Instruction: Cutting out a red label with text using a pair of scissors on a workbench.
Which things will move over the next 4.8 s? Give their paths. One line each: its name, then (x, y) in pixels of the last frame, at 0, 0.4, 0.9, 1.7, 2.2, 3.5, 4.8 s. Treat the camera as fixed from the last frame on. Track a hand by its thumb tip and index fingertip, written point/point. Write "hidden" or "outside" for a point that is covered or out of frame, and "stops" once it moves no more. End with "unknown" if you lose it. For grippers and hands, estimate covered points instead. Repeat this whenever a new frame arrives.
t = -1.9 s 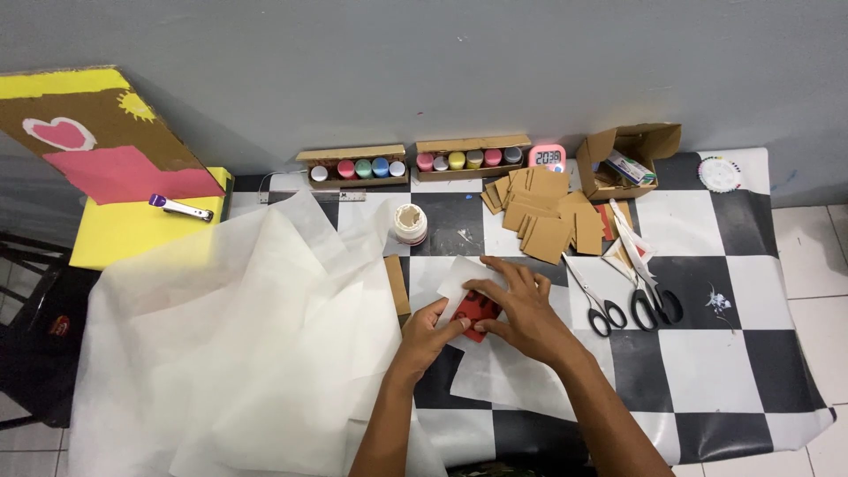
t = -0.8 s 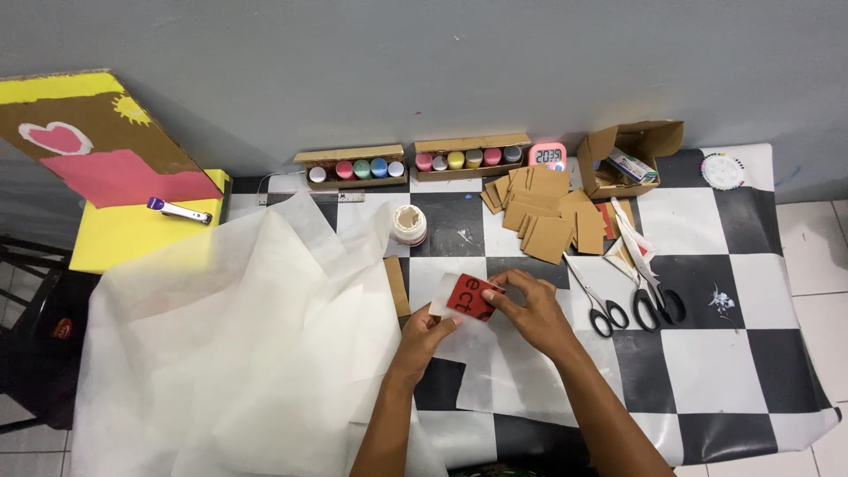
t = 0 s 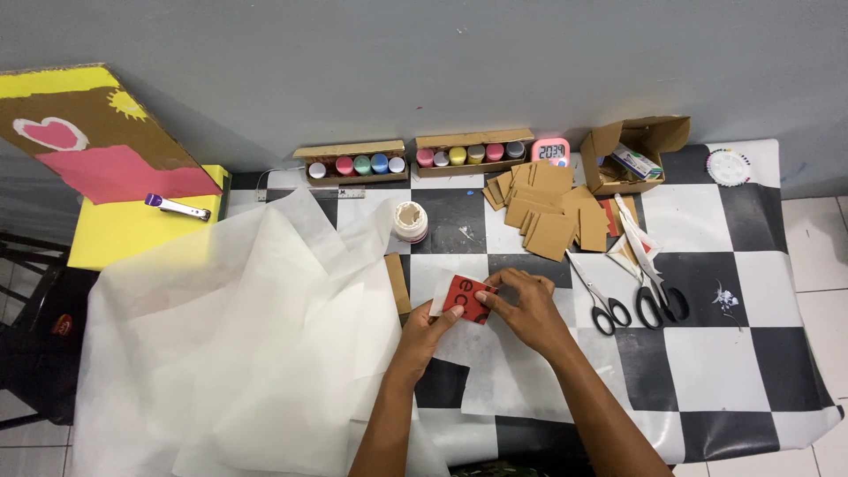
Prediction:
red cardboard label with black text: (468, 299) (474, 283) (557, 223) (539, 268) (486, 287) (482, 290) (490, 296)
small translucent white sheet: (514, 360) (510, 351) (511, 295) (521, 348) (516, 353) (516, 358) (512, 363)
left hand: (466, 302)/(468, 305) (465, 303)/(466, 301) (469, 326)/(465, 314) (465, 291)/(472, 279) (468, 298)/(475, 283) (481, 296)/(475, 289) (485, 305)/(480, 283)
right hand: (477, 295)/(482, 291) (490, 283)/(495, 279) (568, 234)/(573, 231) (546, 277)/(548, 270) (498, 290)/(501, 286) (494, 290)/(502, 297) (497, 291)/(509, 257)

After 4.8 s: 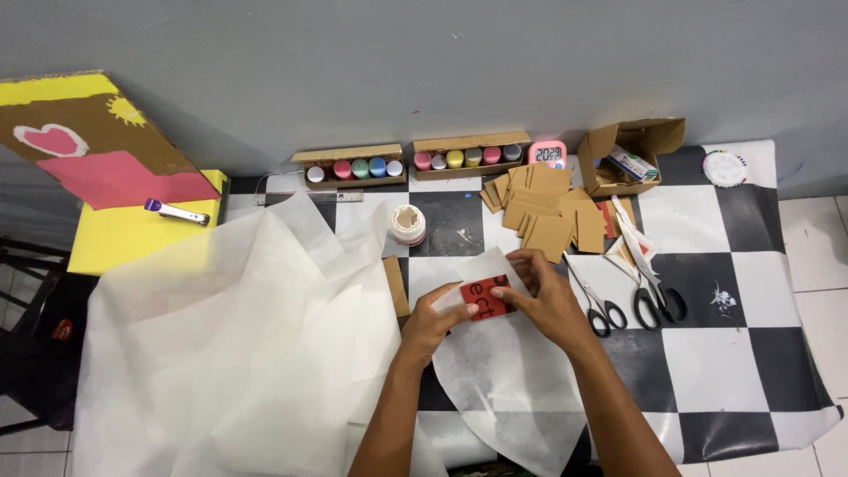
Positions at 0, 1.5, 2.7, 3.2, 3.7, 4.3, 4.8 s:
left hand: (482, 306)/(478, 285) (486, 302)/(481, 286) (487, 302)/(480, 292) (483, 294)/(473, 302) (485, 293)/(472, 305) (485, 294)/(471, 303) (470, 283)/(468, 304)
right hand: (494, 293)/(506, 259) (502, 292)/(503, 277) (503, 289)/(501, 274) (502, 288)/(500, 274) (504, 290)/(500, 276) (502, 292)/(497, 273) (503, 295)/(510, 278)

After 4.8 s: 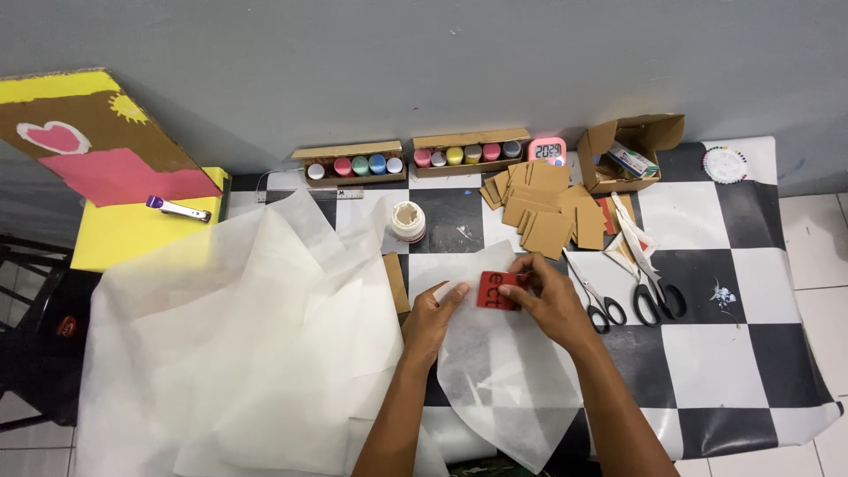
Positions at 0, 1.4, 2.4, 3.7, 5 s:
red cardboard label with black text: (498, 290) (474, 286) (477, 287) (483, 288) (514, 270)
left hand: (469, 281)/(468, 302) (468, 307)/(470, 288) (467, 301)/(468, 296) (473, 303)/(472, 293) (460, 287)/(457, 277)
right hand: (502, 292)/(510, 275) (480, 277)/(488, 282) (481, 277)/(491, 280) (489, 286)/(490, 270) (510, 275)/(515, 263)

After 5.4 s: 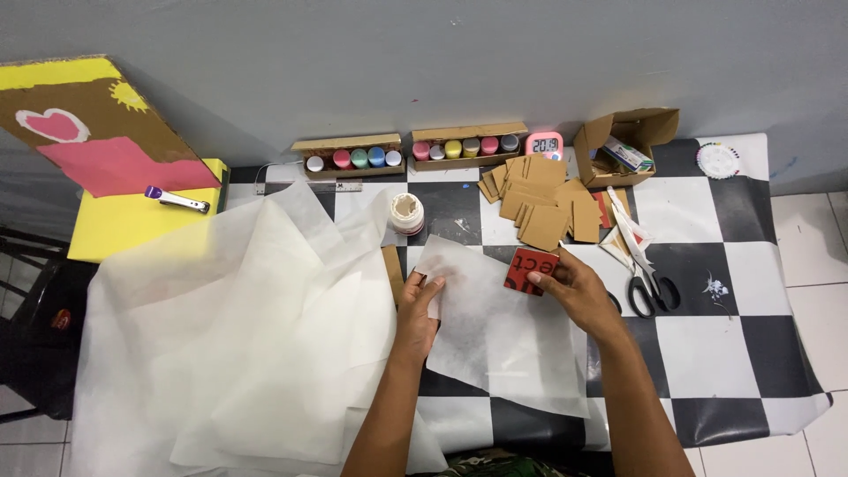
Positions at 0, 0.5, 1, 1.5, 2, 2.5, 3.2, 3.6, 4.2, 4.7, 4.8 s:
red cardboard label with black text: (530, 272) (538, 263) (548, 258) (588, 243) (532, 287) (502, 277) (475, 308) (475, 312) (517, 269) (511, 262) (511, 252)
small translucent white sheet: (506, 326) (508, 315) (501, 296) (524, 254) (505, 332) (524, 322) (494, 333) (488, 340) (497, 321) (524, 321) (521, 316)
left hand: (443, 279)/(439, 265) (457, 288)/(446, 273) (442, 283)/(437, 281) (481, 311)/(468, 267) (367, 295)/(415, 260) (464, 299)/(462, 292) (471, 297)/(471, 299) (473, 297)/(476, 287) (435, 294)/(436, 269) (478, 296)/(478, 294) (474, 296)/(476, 293)
right hand: (525, 275)/(530, 265) (532, 265)/(537, 255) (546, 264)/(551, 250) (589, 240)/(600, 236) (532, 292)/(523, 278) (545, 282)/(535, 272) (485, 315)/(481, 283) (494, 315)/(491, 310) (529, 276)/(536, 265) (523, 263)/(522, 253) (523, 255)/(526, 243)

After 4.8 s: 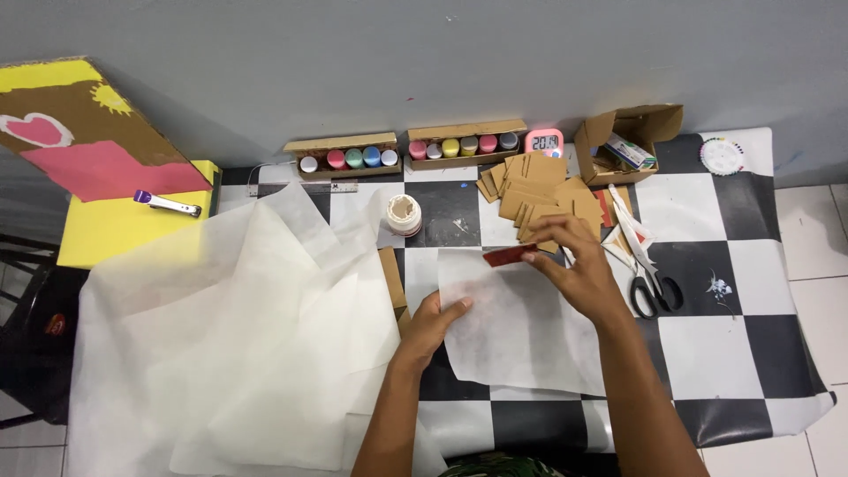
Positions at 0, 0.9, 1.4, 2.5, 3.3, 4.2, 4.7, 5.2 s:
red cardboard label with black text: (510, 254) (480, 278) (472, 284) (470, 286) (470, 288) stops
small translucent white sheet: (521, 319) (530, 334) stops
left hand: (473, 298)/(474, 295) (449, 283)/(453, 291) (446, 282)/(452, 288) (472, 287)/(462, 300) (471, 290)/(466, 282) (465, 291)/(463, 281) stops
right hand: (523, 258)/(526, 245) (491, 287)/(487, 287) (480, 295)/(482, 302) (483, 284)/(482, 261) (484, 285)/(481, 262) stops

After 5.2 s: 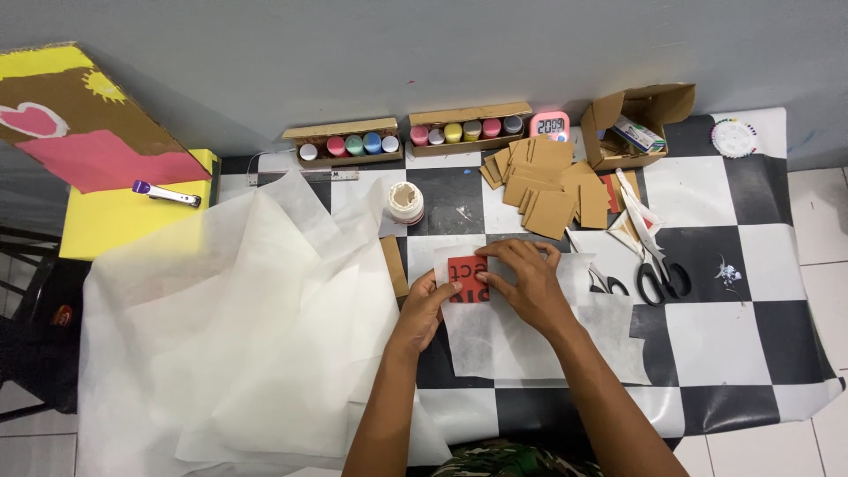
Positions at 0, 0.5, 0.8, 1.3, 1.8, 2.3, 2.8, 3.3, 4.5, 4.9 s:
red cardboard label with black text: (468, 280) (468, 279) (468, 279) (468, 280) (469, 280) (468, 280) (472, 283) (473, 282) (484, 313) (463, 298)
small translucent white sheet: (537, 319) (536, 319) (537, 319) (537, 320) (536, 320) (537, 320) (538, 324) (537, 323) (569, 302) (518, 245)
left hand: (464, 282)/(466, 270) (464, 281)/(466, 270) (464, 280)/(466, 270) (463, 283)/(464, 271) (469, 283)/(467, 271) (470, 283)/(467, 270) (470, 284)/(467, 279) (472, 286)/(470, 283) (479, 308)/(475, 314) (462, 288)/(467, 291)
right hand: (481, 275)/(478, 253) (481, 275)/(478, 253) (482, 277)/(478, 254) (482, 277)/(479, 255) (481, 277)/(479, 255) (482, 276)/(480, 255) (493, 266)/(489, 245) (495, 256)/(491, 246) (488, 292)/(475, 267) (624, 264)/(633, 243)

